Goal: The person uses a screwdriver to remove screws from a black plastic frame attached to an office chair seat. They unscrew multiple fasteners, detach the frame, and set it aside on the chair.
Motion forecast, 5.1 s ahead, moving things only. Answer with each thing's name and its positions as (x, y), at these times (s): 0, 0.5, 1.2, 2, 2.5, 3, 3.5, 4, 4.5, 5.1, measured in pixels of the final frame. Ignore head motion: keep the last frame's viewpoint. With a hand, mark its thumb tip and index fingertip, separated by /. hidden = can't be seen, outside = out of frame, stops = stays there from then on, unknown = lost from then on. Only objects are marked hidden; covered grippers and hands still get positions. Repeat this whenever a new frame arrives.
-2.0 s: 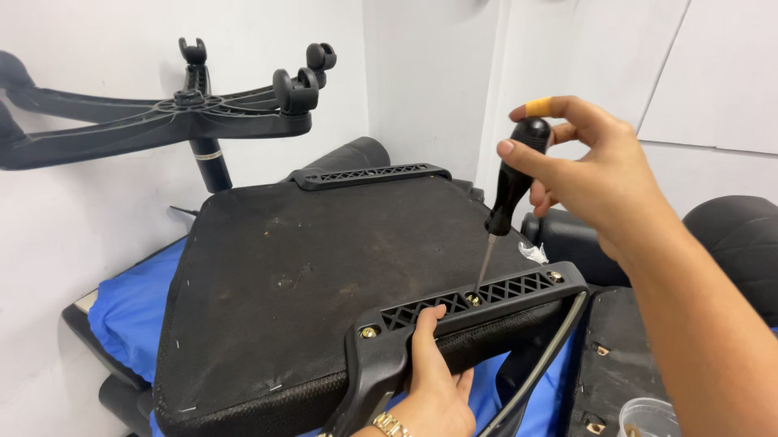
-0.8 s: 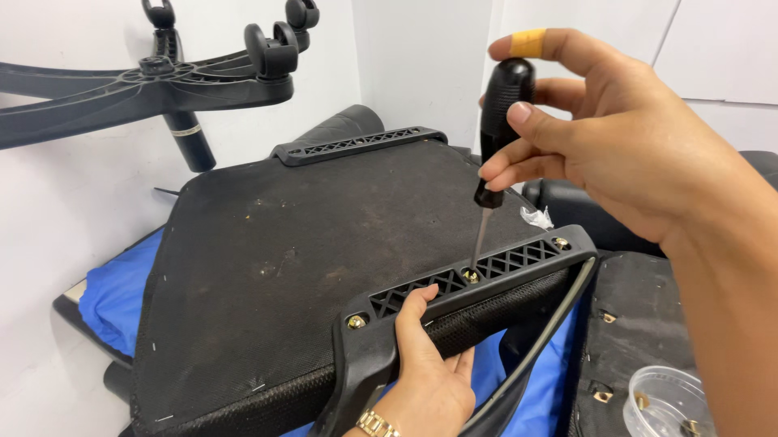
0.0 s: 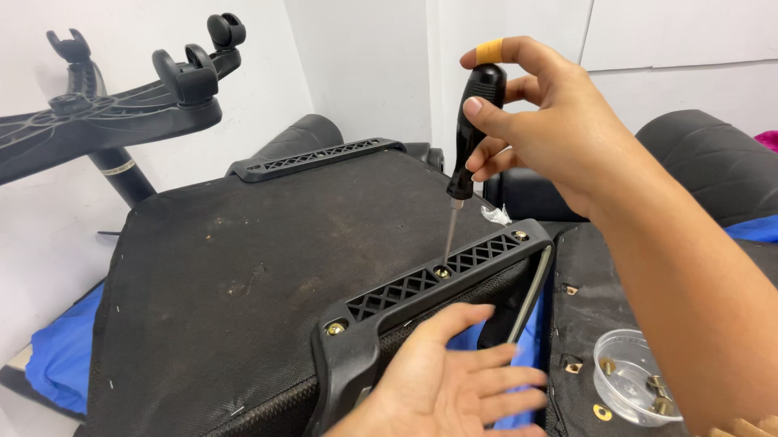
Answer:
black-handled screwdriver: (467, 164) (461, 177) (472, 176) (470, 373) (469, 350) (484, 369) (501, 367) (476, 354) (469, 365) (459, 379)
black chair seat with armrests: (298, 265) (298, 265) (298, 265) (309, 265) (319, 234) (311, 260) (323, 261) (320, 268) (334, 267) (320, 261)
brass screw: (442, 273) (446, 282) (443, 282) (355, 294) stops
left hand: (484, 304)/(519, 348) (427, 227)/(410, 215) (426, 235)/(418, 218) (420, 231)/(413, 214) (401, 213)/(388, 194) (468, 323)/(453, 225) (467, 327)/(455, 266) (350, 260)/(321, 240) (194, 263)/(157, 301) (227, 256)/(226, 267)
right hand: (469, 110)/(467, 67) (464, 121)/(459, 88) (477, 128)/(477, 82) (489, 315)/(480, 339) (481, 272)/(475, 298) (493, 292)/(489, 315) (539, 303)/(496, 326) (540, 268)/(500, 277) (531, 266)/(507, 267) (534, 295)/(517, 279)

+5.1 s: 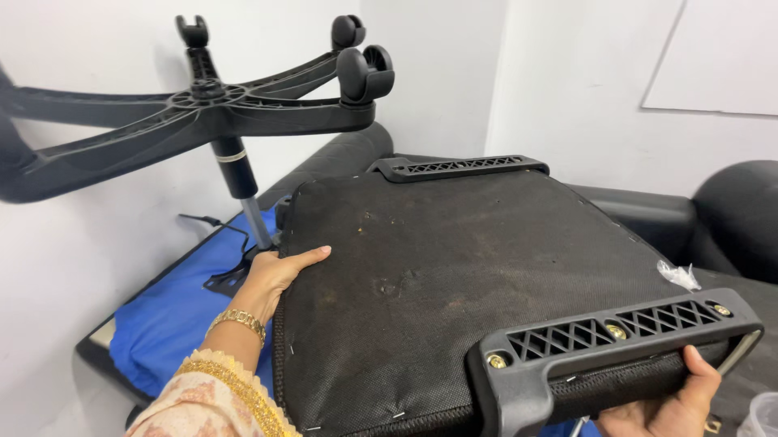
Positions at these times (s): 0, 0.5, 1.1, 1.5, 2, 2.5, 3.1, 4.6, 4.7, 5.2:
black-handled screwdriver: (579, 426) outside outside outside outside outside (603, 371) (591, 349) stops
black chair seat with armrests: (468, 277) (483, 295) (462, 294) (451, 288) (472, 284) (465, 289) (421, 285) (444, 294) stops
left hand: (327, 249)/(316, 259) (367, 262)/(354, 273) (512, 308)/(498, 281) (539, 416)/(546, 315) (538, 406)/(534, 297) (508, 396)/(522, 404) (463, 346)/(495, 336) outside (527, 390)/(531, 416) (517, 367)/(467, 321)
right hand: (696, 349)/(657, 323) (682, 396)/(652, 390) (671, 399)/(627, 389) (628, 417)/(557, 410) (629, 413)/(552, 389) (616, 402)/(561, 408) (551, 339)/(568, 317) (523, 324)/(532, 299) (530, 323)/(532, 309) (540, 289)/(547, 310)

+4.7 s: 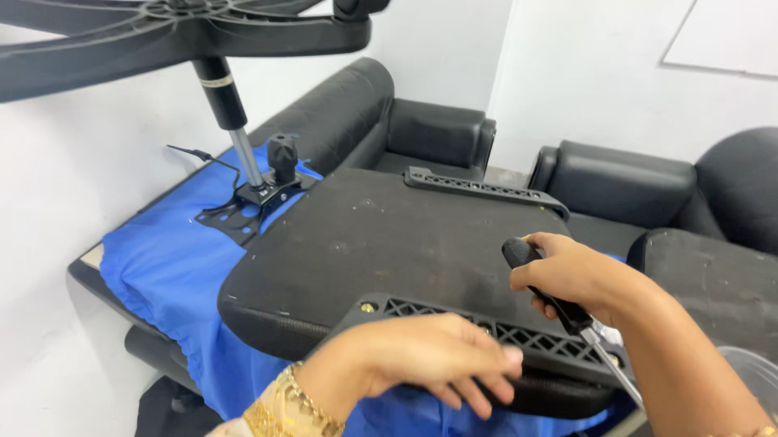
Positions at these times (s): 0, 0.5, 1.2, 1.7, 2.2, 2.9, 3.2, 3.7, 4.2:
black-handled screwdriver: (569, 313) (572, 313) (602, 221) (517, 214) (589, 196) (595, 165) (571, 159) (569, 168) (564, 169)
black chair seat with armrests: (407, 261) (407, 261) (407, 261) (404, 253) (418, 245) (419, 236) (420, 233) (415, 233) (412, 236)
left hand: (503, 354)/(505, 378) (493, 329)/(443, 280) (455, 293)/(470, 336) (466, 296)/(461, 335) (454, 378)/(489, 276) (439, 297)/(473, 253) (441, 300)/(474, 259) stops
right hand: (510, 281)/(513, 267) (523, 246)/(529, 268) (675, 163)/(638, 178) (542, 131)/(538, 115) (664, 121)/(640, 138) (682, 82)/(641, 119) (624, 65)/(629, 61) (615, 83)/(622, 81) (600, 78)/(616, 77)

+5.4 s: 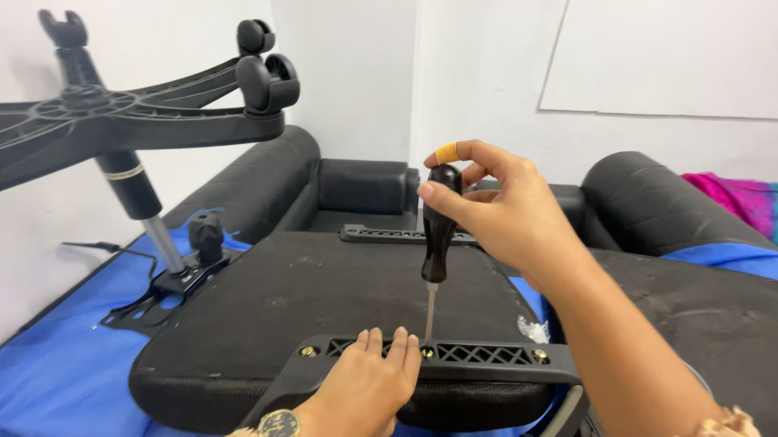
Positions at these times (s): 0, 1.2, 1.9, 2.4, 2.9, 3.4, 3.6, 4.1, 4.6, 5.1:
black-handled screwdriver: (436, 249) (458, 255) (450, 250) (439, 259) (436, 254) (442, 258) (447, 243) (432, 254) (438, 259) (465, 233)
brass screw: (428, 352) (444, 351) (437, 345) (432, 354) (427, 352) (418, 350) (416, 338) (430, 349) (431, 351) (415, 332)
left hand: (379, 398)/(406, 340) (405, 398)/(419, 346) (398, 398)/(411, 343) (405, 373)/(407, 346) (394, 411)/(410, 342) (376, 388)/(401, 335) (367, 387)/(396, 331) (402, 368)/(408, 343) (399, 383)/(414, 342) (370, 389)/(400, 332)
right hand: (431, 193)/(438, 174) (450, 188)/(446, 167) (446, 200)/(454, 173) (437, 213)/(456, 160) (415, 214)/(427, 179) (434, 198)/(459, 190) (446, 173)/(446, 155) (427, 201)/(412, 172) (417, 207)/(446, 183) (496, 169)/(496, 147)

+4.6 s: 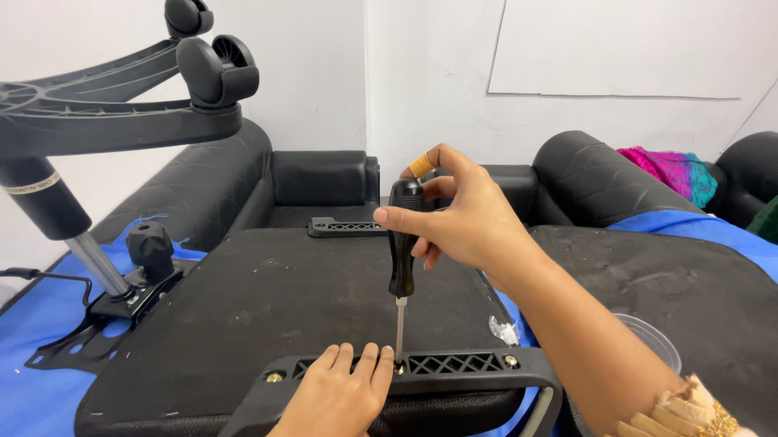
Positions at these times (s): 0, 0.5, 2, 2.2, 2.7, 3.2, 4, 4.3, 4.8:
black-handled screwdriver: (402, 267) (430, 236) hidden hidden hidden hidden outside outside outside
black chair seat with armrests: (310, 316) (308, 323) (340, 308) (339, 306) (341, 302) (339, 312) (332, 310) (319, 305) (315, 306)
brass screw: (400, 369) (380, 344) stops
left hand: (373, 393)/(386, 349) (340, 408)/(370, 342) (344, 397)/(365, 334) (357, 403)/(366, 325) (511, 314)/(505, 302) (486, 344)/(488, 316) outside outside/(411, 368) outside/(393, 342)
right hand: (375, 212)/(407, 183) (458, 166)/(457, 141) (446, 356)/(417, 342) (464, 367)/(430, 356) (468, 361)/(440, 353) (468, 372)/(438, 369) outside/(419, 401) (440, 400)/(435, 400) (447, 407)/(428, 401)

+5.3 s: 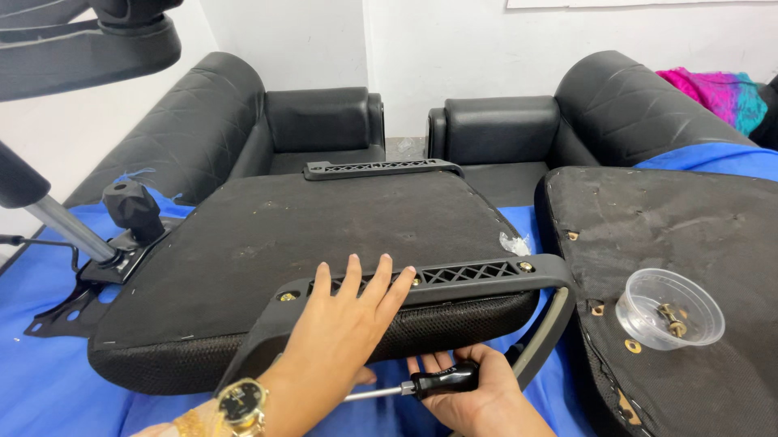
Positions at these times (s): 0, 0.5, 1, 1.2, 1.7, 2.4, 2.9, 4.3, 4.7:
black-handled screwdriver: (425, 385) (452, 398) (468, 267) (502, 184) (454, 150) (412, 155) (390, 156) stops
black chair seat with armrests: (322, 249) (323, 248) (304, 245) (304, 239) (306, 232) (310, 239) (306, 243) (316, 230) (310, 229)
brass screw: (415, 282) (415, 282) (415, 282) (415, 282) (355, 279) (358, 291) (358, 288) (362, 253) (358, 261)
left hand: (362, 371)/(405, 264) (365, 325)/(397, 260) (348, 302)/(370, 247) (341, 296)/(361, 246) (340, 299)/(362, 246) (337, 307)/(366, 253) (335, 308)/(367, 259) (340, 303)/(369, 248) (343, 299)/(370, 246)
right hand: (461, 347)/(441, 339) (469, 329)/(477, 338) (515, 189)/(518, 184) (546, 144)/(598, 120) (454, 103)/(512, 38) (398, 96)/(417, 25) (357, 106)/(391, 45) (372, 67)/(368, 54) (372, 76)/(378, 42)

